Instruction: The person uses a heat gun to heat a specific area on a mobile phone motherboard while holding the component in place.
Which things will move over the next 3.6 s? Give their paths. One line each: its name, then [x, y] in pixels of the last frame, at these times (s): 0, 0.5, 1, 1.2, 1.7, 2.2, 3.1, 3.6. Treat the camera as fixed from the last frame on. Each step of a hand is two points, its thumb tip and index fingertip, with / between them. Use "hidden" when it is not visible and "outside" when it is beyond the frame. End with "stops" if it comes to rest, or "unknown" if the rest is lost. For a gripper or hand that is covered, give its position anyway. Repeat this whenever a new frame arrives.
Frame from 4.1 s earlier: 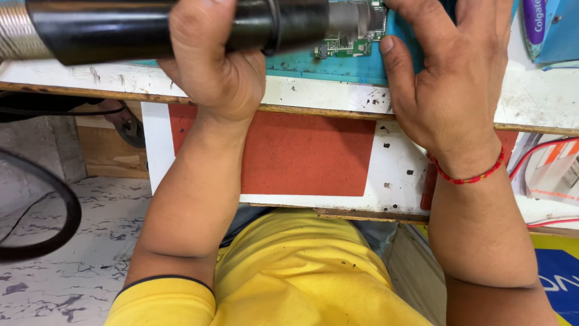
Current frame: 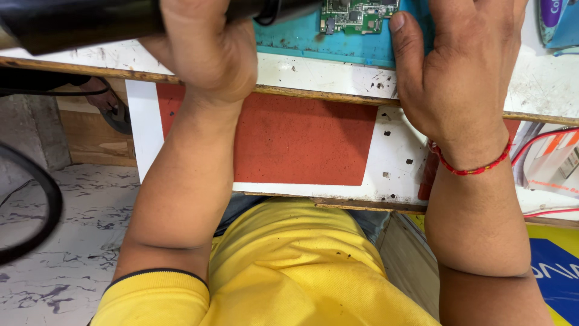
black heat gun: hidden hidden [181, 8] [197, 10] [202, 16] outside outside outside
right hand: [418, 42]/[423, 5] [414, 43]/[415, 12] [416, 44]/[420, 9] [411, 42]/outside [409, 28]/outside [398, 30]/outside [412, 40]/outside [405, 34]/outside

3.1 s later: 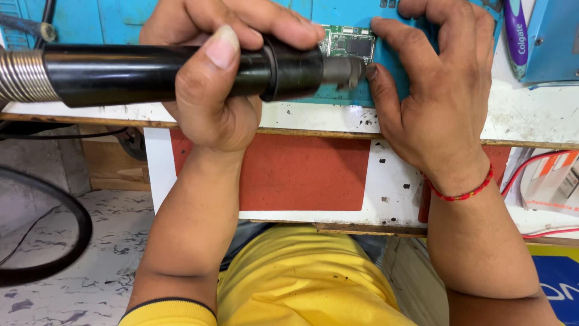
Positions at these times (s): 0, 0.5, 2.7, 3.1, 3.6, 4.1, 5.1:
black heat gun: [199, 72] [213, 78] [172, 64] [175, 64] [175, 64] [177, 55] [193, 69]
left hand: [213, 34]/[232, 38] [229, 41]/[243, 47] [197, 41]/[189, 30] [201, 38]/[192, 29] [208, 32]/[195, 19] [210, 36]/[216, 27] [223, 40]/[218, 33]
right hand: [390, 81]/[386, 41] [382, 77]/[387, 38] [398, 82]/[400, 57] [397, 81]/[398, 57] [398, 83]/[399, 49] [396, 83]/[393, 48] [394, 79]/[392, 47]

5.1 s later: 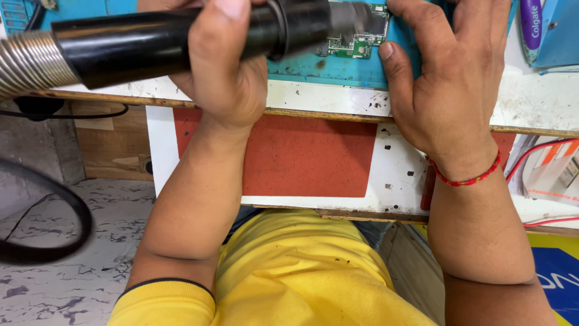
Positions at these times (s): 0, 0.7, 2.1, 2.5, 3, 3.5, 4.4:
left hand: [236, 10]/[231, 2] [243, 31]/[245, 28] outside [231, 4]/outside outside outside unknown
right hand: [402, 63]/[403, 27] [402, 62]/[400, 27] [395, 62]/[400, 16] [394, 63]/[398, 22] stops

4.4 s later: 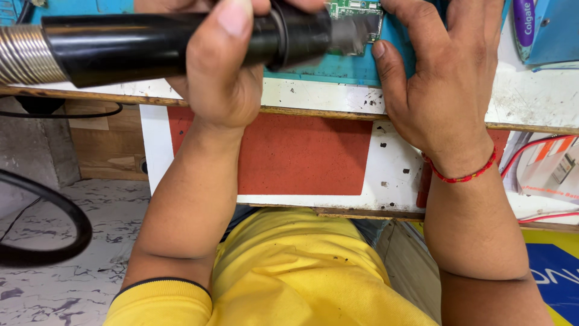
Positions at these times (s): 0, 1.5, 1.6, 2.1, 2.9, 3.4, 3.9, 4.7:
black heat gun: hidden [200, 33] [189, 31] [197, 47] [202, 39] [187, 35] [172, 22] [189, 35]

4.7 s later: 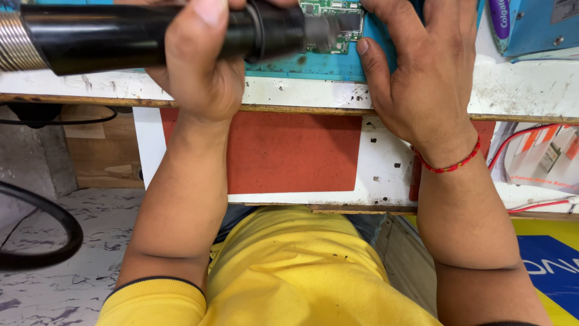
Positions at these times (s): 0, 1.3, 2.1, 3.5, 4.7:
black heat gun: [176, 36] [178, 30] [185, 37] [175, 31] [186, 28]
left hand: [200, 14]/[204, 16] [202, 14]/[220, 15] [218, 11]/[212, 5] [219, 16]/[219, 9] [220, 12]/[215, 1]

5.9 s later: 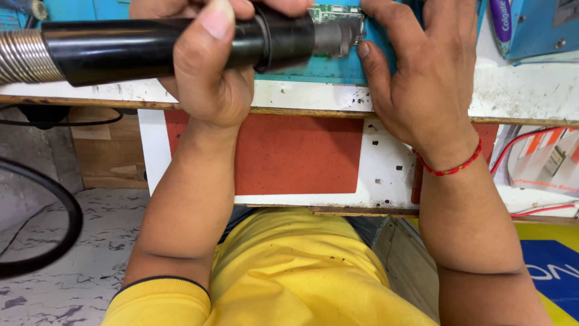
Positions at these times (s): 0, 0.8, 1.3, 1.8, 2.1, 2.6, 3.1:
black heat gun: [190, 46] [181, 31] [182, 32] [180, 36] [187, 36] [187, 38] [181, 38]
left hand: [216, 12]/outside [208, 11]/[229, 10] [226, 16]/[227, 8] [227, 22]/[222, 17] [228, 22]/[225, 18] [230, 22]/[230, 12] [230, 27]/[232, 17]
right hand: [378, 56]/[375, 16] [388, 56]/[386, 20] [391, 55]/[386, 14] [387, 57]/[384, 24] [388, 58]/[385, 25] [388, 58]/[384, 23] [386, 58]/[388, 23]

